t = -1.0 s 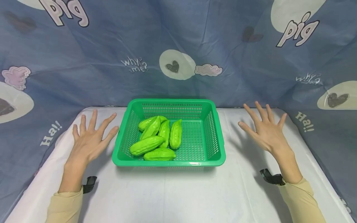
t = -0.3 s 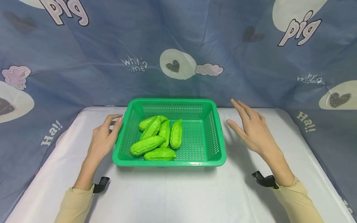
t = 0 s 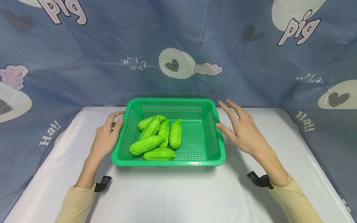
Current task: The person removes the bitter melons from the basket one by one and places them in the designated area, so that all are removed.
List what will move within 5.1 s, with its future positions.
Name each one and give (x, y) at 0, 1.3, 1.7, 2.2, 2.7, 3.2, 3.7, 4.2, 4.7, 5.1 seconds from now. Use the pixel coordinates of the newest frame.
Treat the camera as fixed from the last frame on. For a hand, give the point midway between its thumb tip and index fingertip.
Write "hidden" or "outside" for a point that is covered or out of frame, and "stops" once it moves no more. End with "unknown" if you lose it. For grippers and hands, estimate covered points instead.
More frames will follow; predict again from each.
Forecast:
green bitter melon: (176, 134) (176, 134) (176, 134) (175, 134) (180, 135) (182, 135) (183, 135) (186, 135) (187, 136) (189, 136)
right hand: (215, 114) (180, 131) (172, 135) (168, 143) (171, 143) (174, 141) (176, 139) (179, 138) stops

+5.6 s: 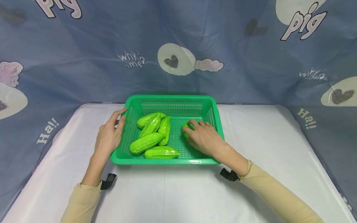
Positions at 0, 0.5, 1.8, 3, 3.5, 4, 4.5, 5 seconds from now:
green bitter melon: (190, 133) (195, 127) (229, 110) (228, 117) stops
right hand: (181, 136) (185, 125) (219, 108) (219, 112) (219, 112) (219, 113) (219, 112) (215, 107)

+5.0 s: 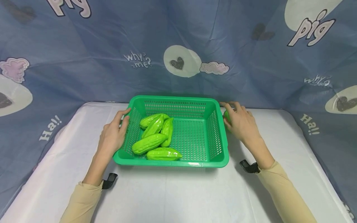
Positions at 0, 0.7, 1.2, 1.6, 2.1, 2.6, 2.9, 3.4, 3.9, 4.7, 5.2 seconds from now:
green bitter melon: (163, 154) (163, 154) (163, 154) (163, 154) (163, 154) (166, 153) (168, 152) (176, 150) (182, 149) (190, 147) (192, 145)
right hand: (218, 110) (208, 113) (184, 135) (173, 146) (169, 151) (170, 152) (173, 149) (178, 147) (180, 143) stops

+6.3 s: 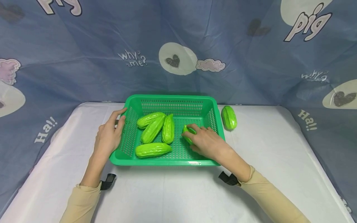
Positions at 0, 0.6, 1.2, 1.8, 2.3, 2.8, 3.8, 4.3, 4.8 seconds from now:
green bitter melon: (191, 138) (190, 134) (201, 122) (214, 113) (228, 110) (241, 110) (243, 118) stops
right hand: (182, 141) (181, 138) (191, 126) (204, 115) (219, 112) (232, 110) stops

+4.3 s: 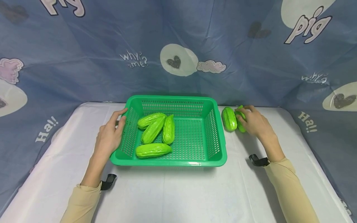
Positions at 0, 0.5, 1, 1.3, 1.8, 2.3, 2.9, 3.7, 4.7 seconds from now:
green bitter melon: (169, 130) (169, 130) (169, 130) (169, 130) (169, 130) (169, 130) (169, 130) (168, 129) (177, 132)
right hand: (233, 113) (233, 113) (232, 113) (225, 109) (204, 113) (189, 120) (172, 132) (166, 141) (171, 142)

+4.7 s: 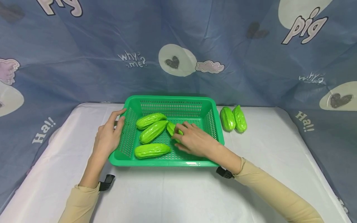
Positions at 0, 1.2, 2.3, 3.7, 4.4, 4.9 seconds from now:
green bitter melon: (176, 132) (180, 134) (181, 135) (185, 130) (196, 119) (206, 114)
right hand: (170, 142) (174, 140) (175, 140) (175, 133) (186, 120) (197, 114)

